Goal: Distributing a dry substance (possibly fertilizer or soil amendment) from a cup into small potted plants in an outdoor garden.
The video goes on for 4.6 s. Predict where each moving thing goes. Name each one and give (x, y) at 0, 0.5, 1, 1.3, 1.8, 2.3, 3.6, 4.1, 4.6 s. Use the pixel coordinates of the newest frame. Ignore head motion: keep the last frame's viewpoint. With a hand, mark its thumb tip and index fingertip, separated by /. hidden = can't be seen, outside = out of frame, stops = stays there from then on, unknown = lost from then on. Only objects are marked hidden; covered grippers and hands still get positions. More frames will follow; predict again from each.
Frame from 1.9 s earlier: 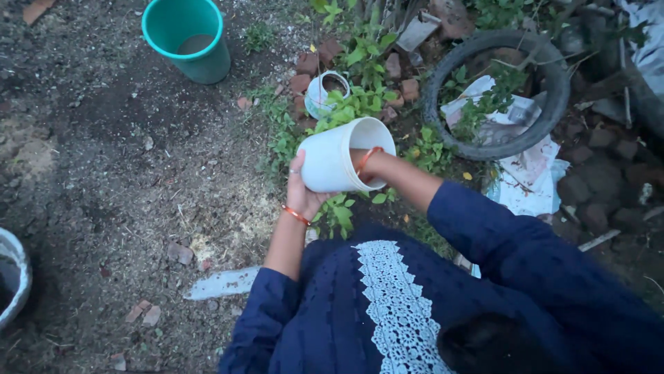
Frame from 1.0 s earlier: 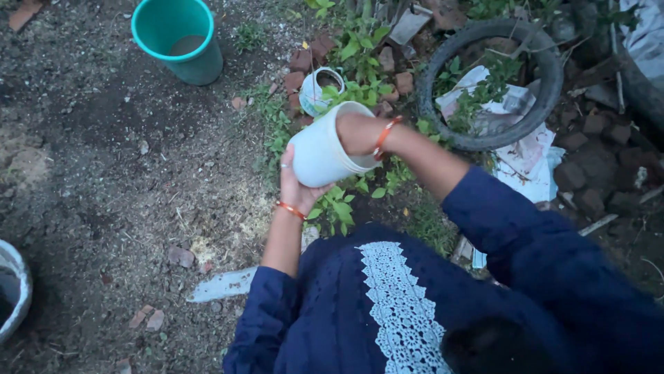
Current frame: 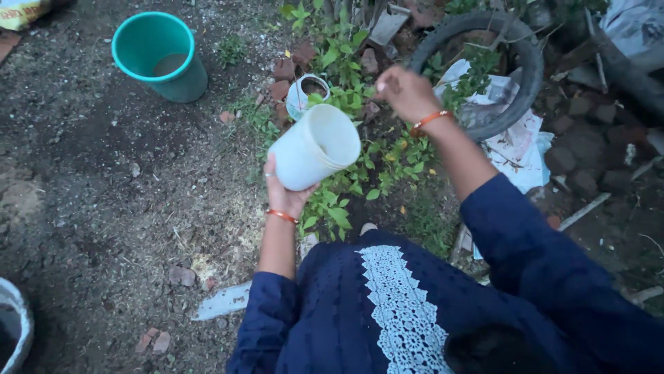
white plastic cup: (313, 146) (335, 118) (276, 133) (296, 129) (286, 114) (279, 144) (330, 80) (288, 107) (315, 105)
left hand: (267, 155)/(296, 147) (296, 118)/(300, 113) (228, 156)/(254, 141) (256, 138)/(265, 130) (234, 135)/(270, 121) (232, 157)/(259, 150) (298, 83)/(277, 72) (238, 127)/(273, 115) (270, 113)/(293, 111)
right hand: (382, 83)/(383, 79) (371, 98)/(354, 103) (352, 45)/(353, 53) (336, 95)/(337, 109) (341, 49)/(350, 68) (350, 102)/(346, 96) (360, 53)/(342, 57) (363, 33)/(363, 44) (369, 55)/(366, 73)

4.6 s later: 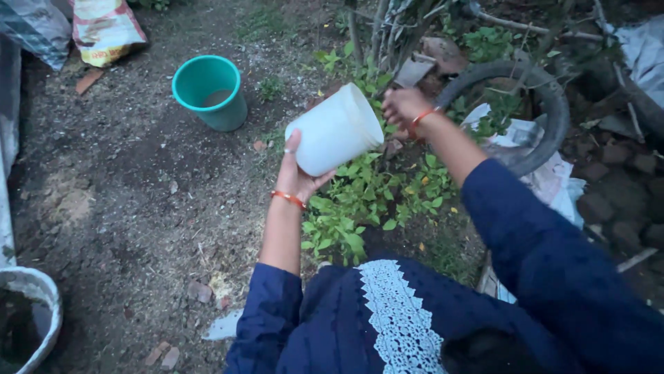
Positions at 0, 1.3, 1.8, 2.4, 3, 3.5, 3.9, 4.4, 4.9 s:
white plastic cup: (334, 130) (321, 144) (322, 142) (295, 148) (342, 123) (294, 136) (280, 165) (305, 165) (361, 148)
left hand: (294, 133)/(315, 135) (279, 154)/(299, 148) (282, 154)/(304, 144) (254, 166)/(278, 153) (320, 127)/(295, 108) (252, 153)/(282, 139) (238, 185)/(262, 168) (263, 178)/(286, 170) (335, 150)/(318, 132)
right hand: (387, 92)/(385, 107) (368, 129)/(371, 137) (379, 101)/(387, 109) (386, 10)/(381, 19) (365, 106)/(354, 110) (359, 78)/(363, 86) (336, 139)/(342, 144) (388, 135)/(392, 141) (396, 133)/(389, 137)

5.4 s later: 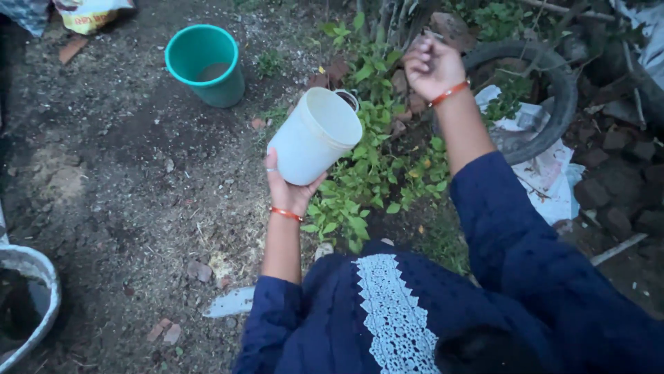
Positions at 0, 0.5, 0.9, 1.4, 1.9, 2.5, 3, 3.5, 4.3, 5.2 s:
white plastic cup: (314, 136) (311, 141) (296, 157) (304, 156) (342, 133) (377, 110) (377, 82) (354, 112) (351, 166) (186, 153)
left hand: (267, 149)/(295, 140) (267, 156)/(297, 147) (256, 173)/(280, 164) (263, 171)/(289, 163) (299, 140)/(326, 140) (337, 103)/(352, 106) (354, 77)/(321, 58) (311, 127)/(330, 118) (310, 192)/(337, 173) (151, 226)/(176, 209)
right hand: (427, 35)/(430, 43) (396, 99)/(401, 100) (357, 135)/(362, 139) (381, 134)/(388, 137) (401, 95)/(409, 101) (420, 90)/(412, 96) (401, 79)/(388, 74) outside/(423, 7) (400, 145)/(378, 112) (222, 169)/(223, 153)

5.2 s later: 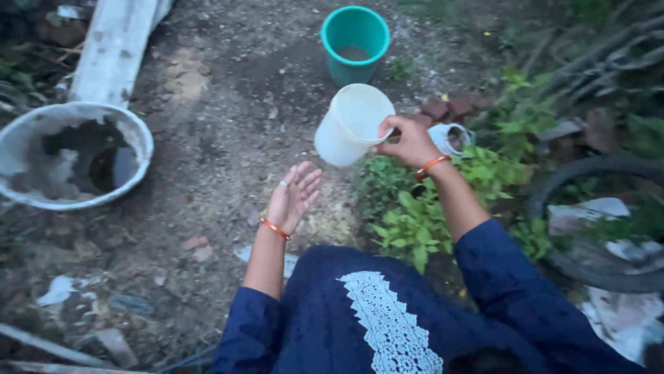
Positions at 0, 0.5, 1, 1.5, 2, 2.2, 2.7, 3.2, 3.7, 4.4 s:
white plastic cup: (354, 124) (341, 93) outside outside outside outside (350, 12) (343, 47) (352, 67) (354, 76)
left hand: (293, 168)/(309, 163) (283, 119)/(301, 120) (307, 6)/(315, 12) outside outside outside outside (323, 24)/(325, 20) (333, 35)/(335, 28) (332, 38)/(335, 33)
right hand: (374, 153)/(383, 139) (357, 115)/(363, 106) (372, 20)/(378, 13) outside outside outside (349, 20)/(353, 20) (348, 51)/(348, 52) (347, 68)/(348, 67) (347, 74)/(347, 75)

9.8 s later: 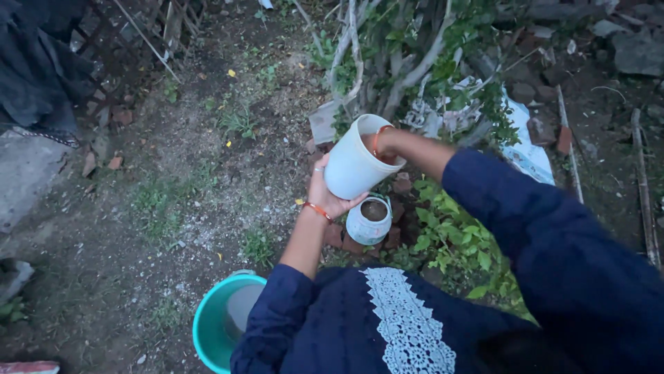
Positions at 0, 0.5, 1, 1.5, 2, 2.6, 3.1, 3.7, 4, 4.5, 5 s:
white plastic cup: (361, 157) (347, 156) (347, 151) (339, 150) (346, 148) (353, 144) (341, 139) (356, 149) (356, 137) (388, 134) (375, 125)
left hand: (325, 155)/(352, 158) (312, 155)/(339, 155) (312, 148)/(340, 150) (303, 146)/(330, 149) (310, 142)/(338, 145) (316, 134)/(344, 141) (306, 132)/(335, 135) (319, 133)/(351, 148) (320, 126)/(357, 140) (359, 123)/(390, 138) (341, 118)/(376, 128)
right hand: (355, 162)/(353, 165) (389, 91)/(391, 88) (341, 140)/(336, 141) (349, 136)/(344, 136) (367, 84)/(380, 93) (350, 143)/(343, 142) (400, 62)/(402, 61) (336, 156)/(330, 157) (406, 53)/(408, 46) (376, 137)/(369, 141) (441, 33)/(440, 28)

